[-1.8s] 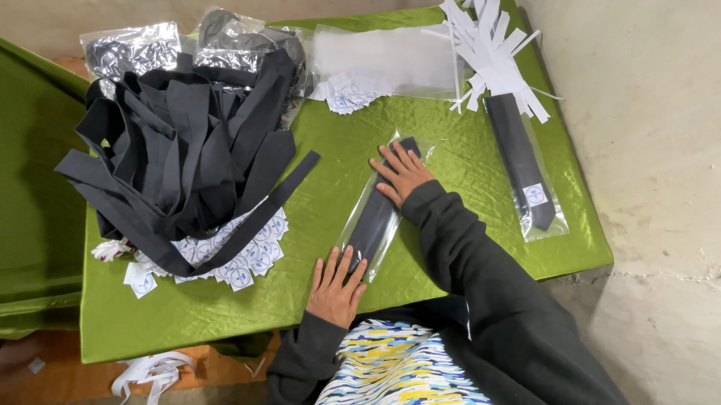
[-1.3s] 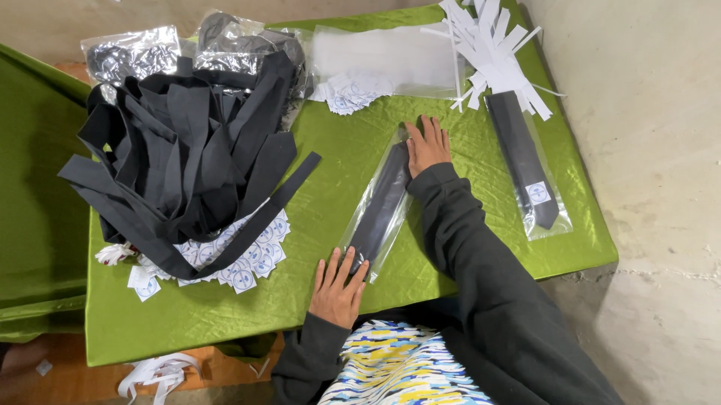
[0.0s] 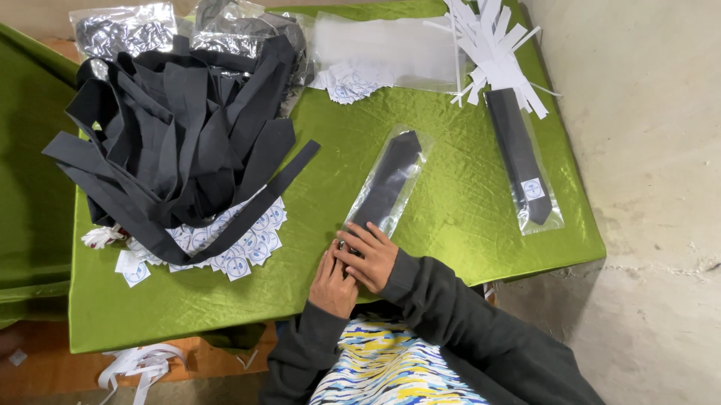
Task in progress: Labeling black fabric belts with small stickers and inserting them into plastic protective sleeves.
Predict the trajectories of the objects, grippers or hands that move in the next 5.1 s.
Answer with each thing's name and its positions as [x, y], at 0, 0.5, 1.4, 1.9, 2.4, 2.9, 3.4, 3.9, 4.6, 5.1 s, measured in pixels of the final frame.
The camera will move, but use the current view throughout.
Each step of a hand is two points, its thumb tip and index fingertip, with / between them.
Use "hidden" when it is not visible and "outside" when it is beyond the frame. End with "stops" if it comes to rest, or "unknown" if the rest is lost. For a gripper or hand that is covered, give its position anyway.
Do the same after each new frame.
black tie in clear plastic sleeve: [382, 194] [376, 201] [381, 194] [365, 195] [525, 136] [528, 140] [526, 138] [530, 142] stops
left hand: [358, 274]/[362, 259] [369, 280]/[366, 255] [342, 254]/[351, 240] [270, 207]/[278, 196] [287, 221]/[291, 213] [286, 220]/[291, 214] [284, 221]/[289, 215] [285, 221]/[289, 215] [250, 215]/[253, 207] [174, 183]/[168, 183]
right hand: [345, 270]/[334, 255] [370, 202]/[362, 176] [419, 164]/[422, 131] [424, 173]/[428, 172] [559, 160]/[563, 148] [498, 180]/[517, 159] [504, 170]/[524, 149] [508, 181]/[524, 160] [466, 190]/[476, 174] [434, 205]/[438, 188]

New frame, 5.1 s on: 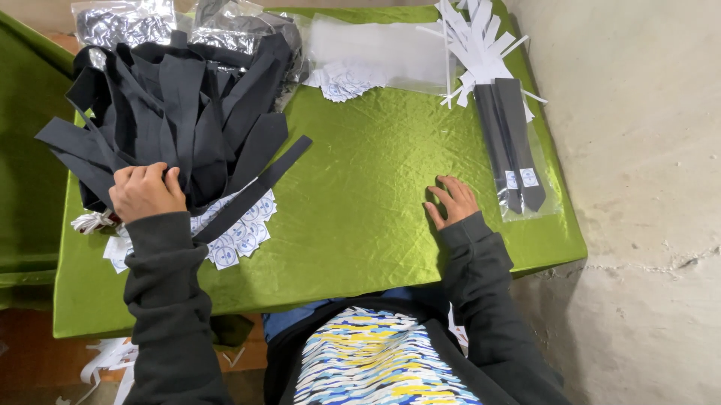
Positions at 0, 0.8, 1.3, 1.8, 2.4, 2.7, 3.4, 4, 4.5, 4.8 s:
loose black fabric tie: [152, 158] [202, 139] [257, 153] [263, 185] [288, 214] [316, 192] [345, 198] [363, 197] [363, 207] [371, 220]
left hand: [171, 170]/[165, 171] [234, 161]/[238, 154] [336, 222]/[339, 217] [262, 165]/[276, 173] [331, 204]/[315, 165] [238, 191]/[237, 175] [308, 195]/[313, 178] [281, 190]/[285, 179] [352, 212]/[356, 207] [371, 245]/[364, 256]
right hand: [426, 204]/[430, 187] [386, 209]/[388, 196] [407, 191]/[390, 192] [437, 167]/[429, 166] [364, 190]/[350, 191] [426, 152]/[400, 155] [386, 182]/[377, 187] [395, 187]/[371, 185] [372, 213]/[373, 196] [373, 207]/[361, 196]

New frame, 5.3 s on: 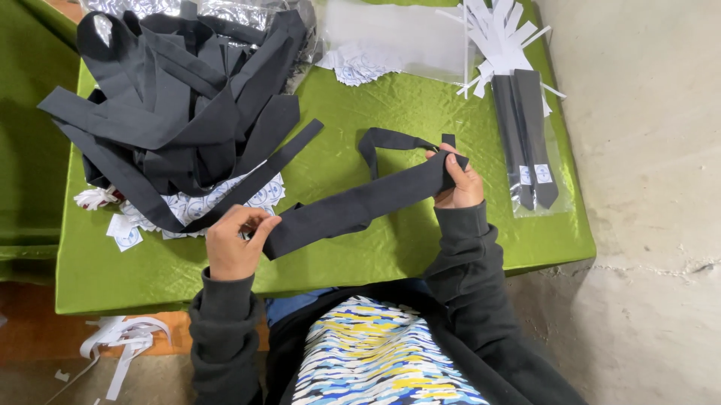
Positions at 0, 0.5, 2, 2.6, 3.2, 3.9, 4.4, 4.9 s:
loose black fabric tie: [360, 206] [373, 210] [375, 171] [380, 169] [378, 174] [384, 173] stops
left hand: [280, 217]/[267, 219] [368, 222]/[356, 217] [361, 151]/[372, 157] [374, 160]/[379, 159] [370, 157]/[365, 175] [378, 171]/[385, 154] [380, 164]/[380, 178] [374, 171]/[379, 175]
right hand: [451, 156]/[445, 144] [448, 150]/[426, 136] [386, 138]/[379, 134] [394, 135]/[384, 146] [387, 147]/[381, 153] [396, 129]/[387, 146] [384, 148]/[387, 164] [381, 141]/[382, 142]

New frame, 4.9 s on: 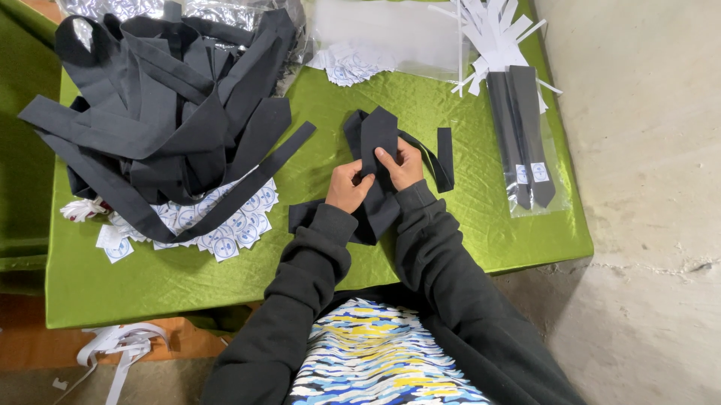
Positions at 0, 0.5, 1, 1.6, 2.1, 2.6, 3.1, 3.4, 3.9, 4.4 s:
left hand: [368, 175]/[373, 179] [373, 165]/[369, 187] [374, 174]/[376, 176] [379, 177]/[381, 179] [382, 181]/[373, 184] [379, 177]/[376, 187] [378, 163]/[371, 185] [367, 163]/[362, 188] [358, 155]/[353, 186] [370, 159]/[358, 188]
right hand: [374, 146]/[375, 146] [383, 148]/[384, 167] [369, 151]/[374, 158] [368, 148]/[372, 161] [377, 138]/[375, 155] [385, 148]/[386, 154] [395, 139]/[394, 164] [388, 144]/[389, 171] [400, 141]/[390, 165] [374, 149]/[378, 168]

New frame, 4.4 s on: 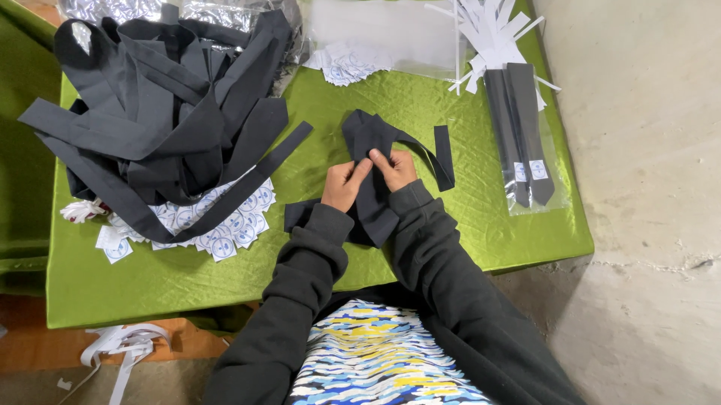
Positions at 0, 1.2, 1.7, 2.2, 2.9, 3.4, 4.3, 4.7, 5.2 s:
loose black fabric tie: [373, 175] [378, 173] [375, 173] [379, 170] [374, 167] [376, 164] [375, 156] [367, 150] [387, 151]
left hand: [368, 159]/[357, 188] [373, 164]/[362, 187] [362, 159]/[354, 186] [374, 169]/[360, 187] [361, 157]/[357, 184] [371, 161]/[360, 185] [368, 161]/[363, 176] [364, 158]/[366, 179] [383, 179]/[383, 179]
right hand: [372, 149]/[377, 168] [390, 142]/[388, 167] [367, 156]/[371, 164] [396, 141]/[389, 164] [367, 155]/[369, 159] [391, 142]/[387, 165] [366, 159]/[368, 164] [365, 159]/[365, 157] [401, 125]/[375, 140]

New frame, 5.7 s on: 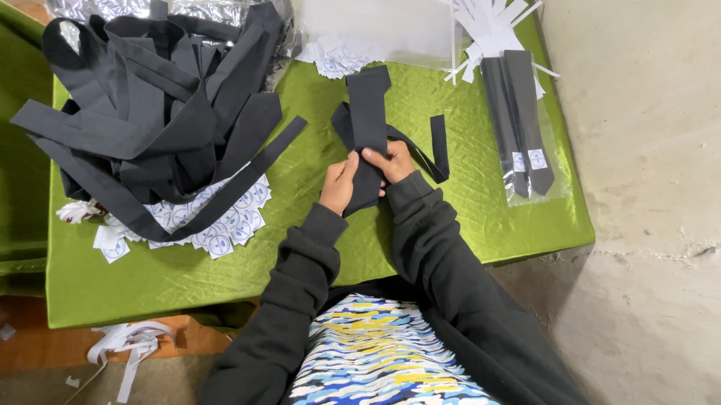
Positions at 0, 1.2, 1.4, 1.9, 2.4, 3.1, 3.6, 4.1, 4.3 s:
left hand: [362, 152]/[381, 175] [363, 158]/[377, 161] [368, 167]/[375, 163] [355, 166]/[368, 167] [363, 177]/[365, 156] [357, 168]/[363, 166] [374, 175]/[366, 178] [372, 174]/[367, 169] [355, 172]/[357, 170]
right hand: [363, 149]/[369, 161] [354, 152]/[353, 148] [387, 124]/[359, 135] [371, 132]/[366, 149] [349, 163]/[354, 156] [354, 160]/[356, 164] [371, 139]/[361, 146] [380, 138]/[367, 144] [351, 169]/[351, 160]

